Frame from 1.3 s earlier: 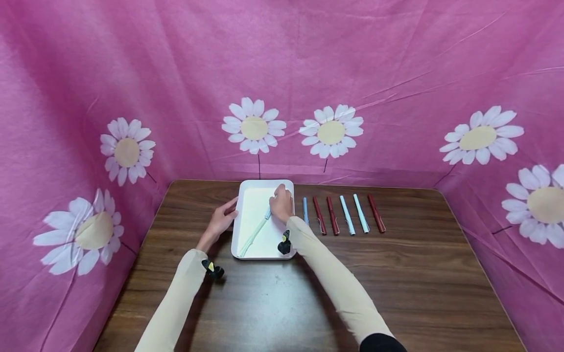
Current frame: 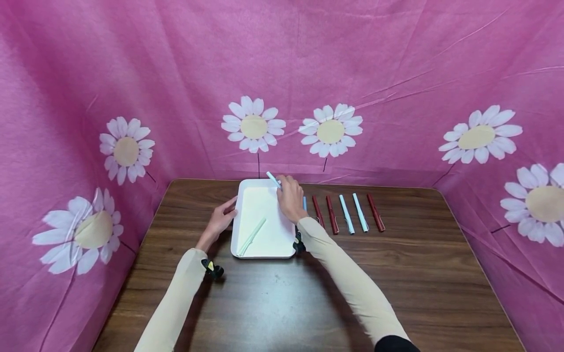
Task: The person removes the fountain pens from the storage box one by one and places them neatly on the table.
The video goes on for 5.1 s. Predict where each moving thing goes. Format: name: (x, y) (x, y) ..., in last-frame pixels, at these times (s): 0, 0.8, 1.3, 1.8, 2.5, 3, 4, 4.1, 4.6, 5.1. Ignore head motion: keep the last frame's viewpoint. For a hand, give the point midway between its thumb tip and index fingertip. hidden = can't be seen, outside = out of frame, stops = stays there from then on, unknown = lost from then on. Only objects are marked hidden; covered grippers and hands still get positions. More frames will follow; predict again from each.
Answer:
light blue fountain pen: (278, 184) (306, 183) (322, 186) (343, 187) (370, 192) (385, 200) (384, 205) (383, 205) (386, 212) (386, 212)
right hand: (282, 183) (310, 182) (327, 184) (349, 184) (378, 190) (394, 200) (395, 204) (393, 199) (356, 183) (315, 184)

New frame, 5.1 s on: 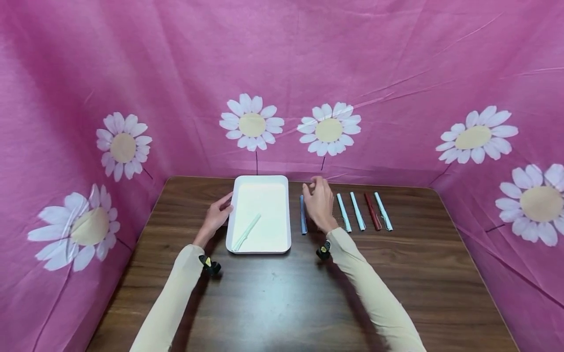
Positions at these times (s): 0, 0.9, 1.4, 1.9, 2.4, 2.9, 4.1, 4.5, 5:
pale green fountain pen: (247, 233) (247, 233) (246, 235) (249, 224) (251, 214) (266, 202) (323, 192) (347, 190) (367, 193)
right hand: (313, 182) (262, 205) (247, 229) (253, 223) (255, 217) (271, 203) (328, 192) (353, 190) (375, 193)

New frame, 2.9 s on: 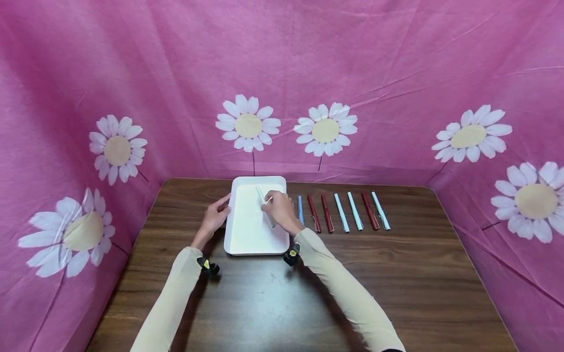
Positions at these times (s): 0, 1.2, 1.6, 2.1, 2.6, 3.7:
pale green fountain pen: (264, 203) (320, 193) (344, 190) (365, 193) (385, 199) (388, 210)
right hand: (268, 204) (325, 192) (350, 190) (373, 193) (394, 200) (396, 208)

